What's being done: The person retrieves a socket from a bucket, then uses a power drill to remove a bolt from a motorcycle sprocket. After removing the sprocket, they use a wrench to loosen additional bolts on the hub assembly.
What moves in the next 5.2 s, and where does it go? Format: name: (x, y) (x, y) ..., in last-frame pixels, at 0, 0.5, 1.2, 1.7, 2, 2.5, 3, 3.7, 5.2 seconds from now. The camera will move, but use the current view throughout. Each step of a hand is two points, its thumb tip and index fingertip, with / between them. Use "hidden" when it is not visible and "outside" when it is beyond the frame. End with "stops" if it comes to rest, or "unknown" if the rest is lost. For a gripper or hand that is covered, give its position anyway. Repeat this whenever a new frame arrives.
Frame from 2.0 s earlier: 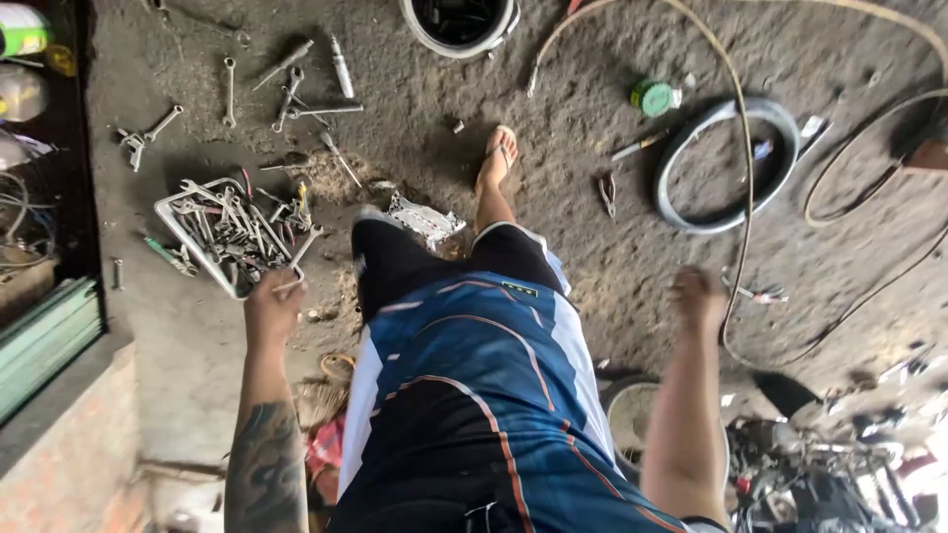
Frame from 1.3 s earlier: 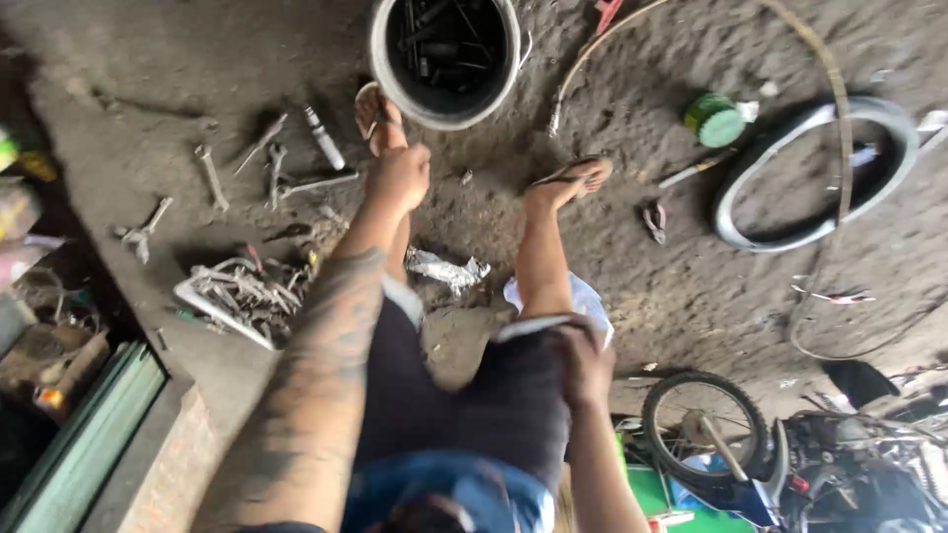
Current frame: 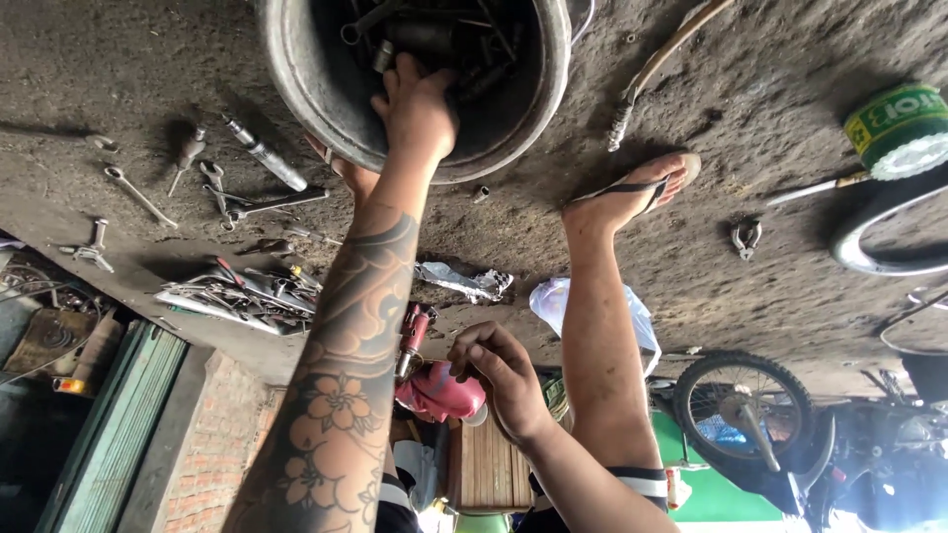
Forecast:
left hand: (437, 101)/(461, 78) (441, 132)/(450, 86) (455, 126)/(462, 109) (424, 136)/(425, 107) (458, 121)/(463, 81) (426, 87)/(422, 86) (459, 72)/(494, 61) (491, 94)/(489, 77) (457, 35)/(457, 29)
right hand: (472, 349)/(462, 348) (479, 340)/(468, 341) (490, 335)/(480, 336) (503, 331)/(492, 332) (497, 340)/(489, 339) (514, 339)/(503, 341) (510, 339)/(497, 341) (506, 327)/(495, 327) (509, 329)/(498, 329)

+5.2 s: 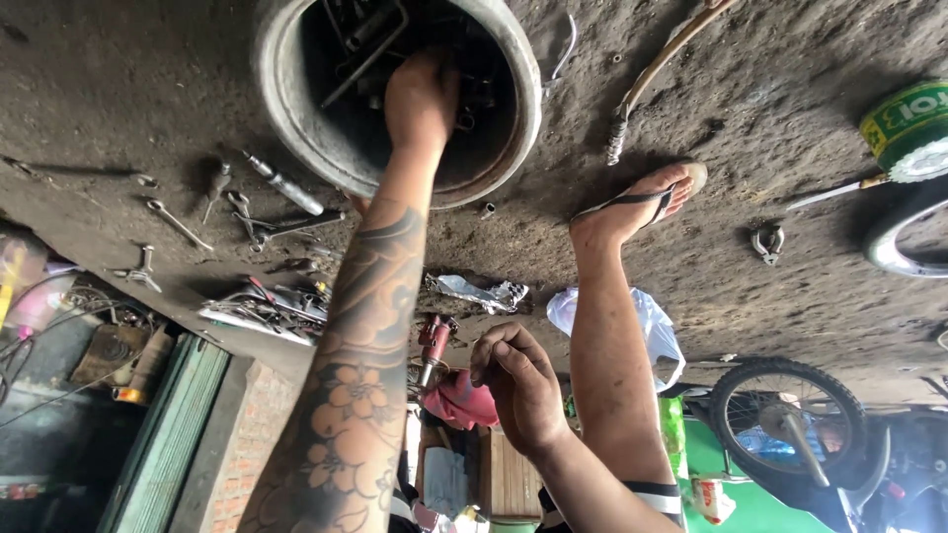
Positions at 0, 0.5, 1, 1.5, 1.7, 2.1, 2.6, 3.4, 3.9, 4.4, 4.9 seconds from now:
silver socket: hidden hidden (512, 371) outside outside outside outside outside outside outside outside
left hand: (448, 65)/(449, 59) (455, 51)/(438, 29) (495, 380)/(499, 348) outside unknown
right hand: (498, 348)/(488, 347) (497, 353)/(487, 352) (582, 416)/(574, 365) outside outside outside outside outside outside unknown

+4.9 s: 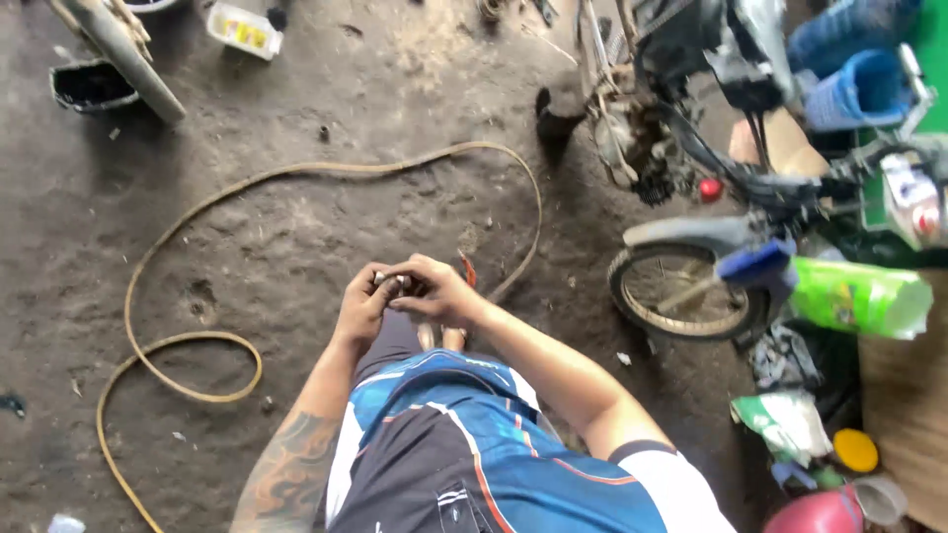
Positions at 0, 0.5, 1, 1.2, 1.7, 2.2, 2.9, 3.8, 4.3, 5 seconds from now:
silver socket: (391, 280) (368, 5) hidden hidden hidden outside outside outside outside outside
left hand: (391, 276)/(398, 276) outside outside outside outside outside outside outside outside outside
right hand: (394, 300)/(389, 269) (431, 37)/(431, 11) (539, 45)/(537, 52) outside outside outside outside outside outside outside

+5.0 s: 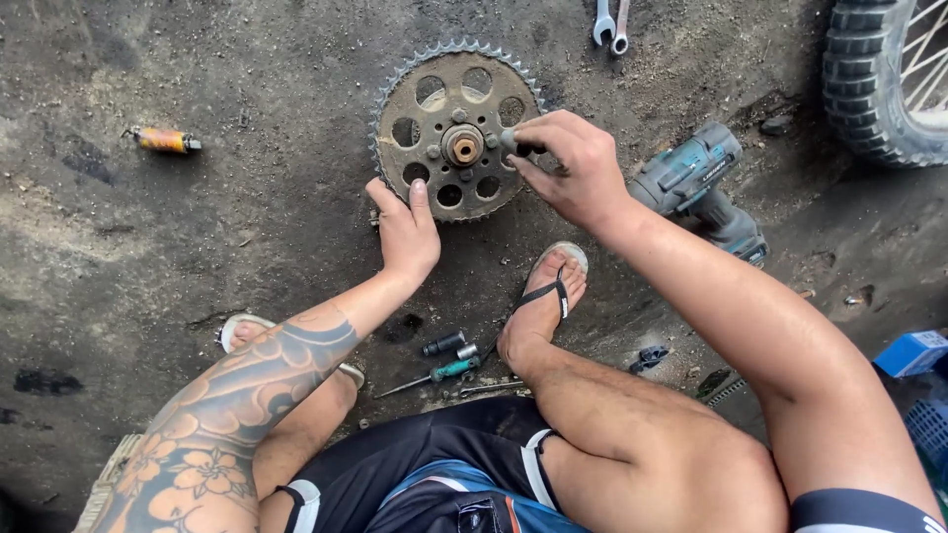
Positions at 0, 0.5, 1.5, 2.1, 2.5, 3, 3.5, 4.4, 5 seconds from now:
silver socket: (508, 141) (493, 140) (474, 181) (469, 179) (474, 187) (483, 199) (525, 194) (571, 204) (598, 210)
teal and grey cordless impact driver: (696, 181) (696, 181) (696, 181) (696, 181) (677, 190) (650, 183) (601, 223) (745, 308) (634, 285)
short steel socket: (612, 219) (612, 219) (612, 219) (612, 219) (608, 228) (577, 218) hidden hidden (554, 258)
left hand: (418, 184)/(388, 178) (417, 183)/(395, 181) (436, 161)/(408, 129) (433, 159)/(403, 127) (461, 189)/(480, 180) (495, 202)/(481, 190) (552, 183)/(558, 180) (578, 255)/(551, 239) (591, 208)/(620, 196)
right hand: (511, 156)/(512, 141) (496, 160)/(500, 149) (484, 208)/(488, 190) (461, 196)/(486, 181) (698, 212)/(726, 202) (682, 228)/(696, 221) (580, 287)/(590, 265) (671, 332)/(685, 285) (583, 330)/(580, 310)

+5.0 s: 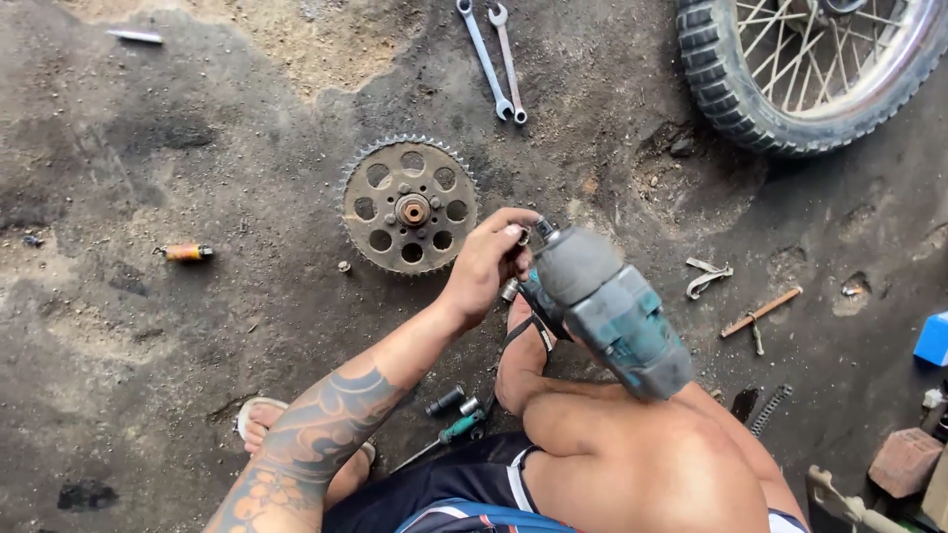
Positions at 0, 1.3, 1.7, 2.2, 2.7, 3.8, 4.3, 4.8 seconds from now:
silver socket: (521, 235) (469, 269) (464, 307) (456, 264) (459, 204) (501, 224) (484, 227) (495, 230)
teal and grey cordless impact driver: (607, 311) hidden (499, 352) (539, 311) (534, 234) (566, 265) (544, 270) (559, 272)
toothed sprocket with hub: (410, 206) (410, 206) (410, 206) (410, 206) (410, 206) (410, 206) (402, 197) (394, 194)
left hand: (513, 234)/(537, 221) (464, 231)/(457, 269) (467, 269)/(438, 316) (446, 264)/(473, 263) (464, 217)/(483, 210) (420, 242)/(449, 232) (359, 176)/(354, 194) (351, 178)/(351, 202)

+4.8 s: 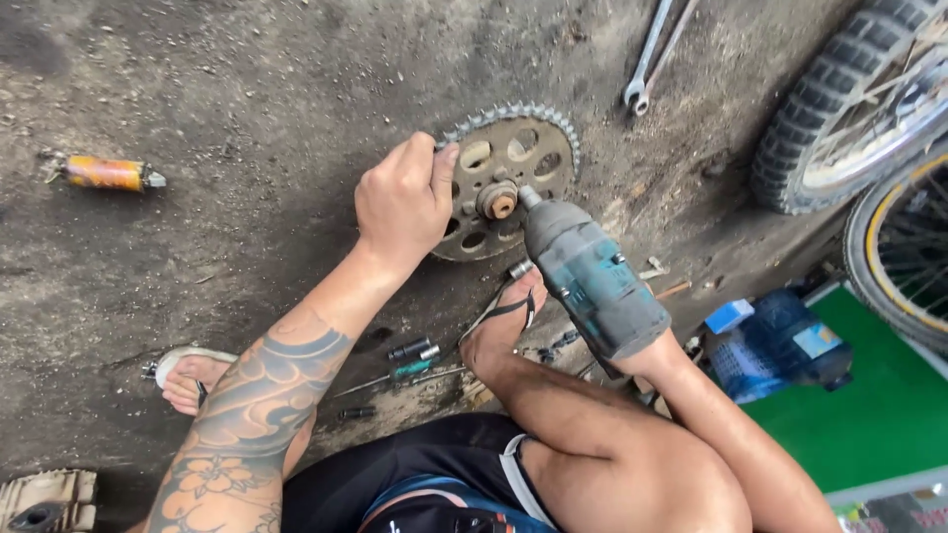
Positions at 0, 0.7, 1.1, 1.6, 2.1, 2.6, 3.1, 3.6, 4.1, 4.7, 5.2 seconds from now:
silver socket: (527, 195) (526, 191) (545, 200) (549, 218) (553, 220) (551, 219) (551, 218) (552, 224) (594, 229) (608, 235) (554, 208)
teal and grey cordless impact driver: (595, 281) (591, 269) (614, 266) (620, 282) (624, 290) (614, 281) (622, 282) (622, 287) (655, 306) (637, 295) (613, 274)
toothed sprocket with hub: (498, 182) (502, 207) (521, 224) (520, 219) (519, 216) stops
left hand: (455, 147)/(430, 167) (460, 162)/(433, 154) (500, 194)/(490, 163) (499, 180)/(495, 146) (501, 179)/(495, 147) (501, 180)/(496, 144) (501, 180)/(497, 149) (502, 183)/(498, 152) (525, 233)/(558, 220) (567, 266)/(568, 262) (491, 165)/(471, 143)
right hand: (577, 316)/(576, 318) (580, 302)/(579, 303) (593, 316)/(591, 316) (611, 331)/(608, 329) (603, 329)/(600, 328) (617, 314)/(627, 307) (605, 320)/(609, 300) (597, 325)/(605, 287) (605, 337)/(620, 308) (607, 315)/(619, 304) (597, 300)/(610, 293)

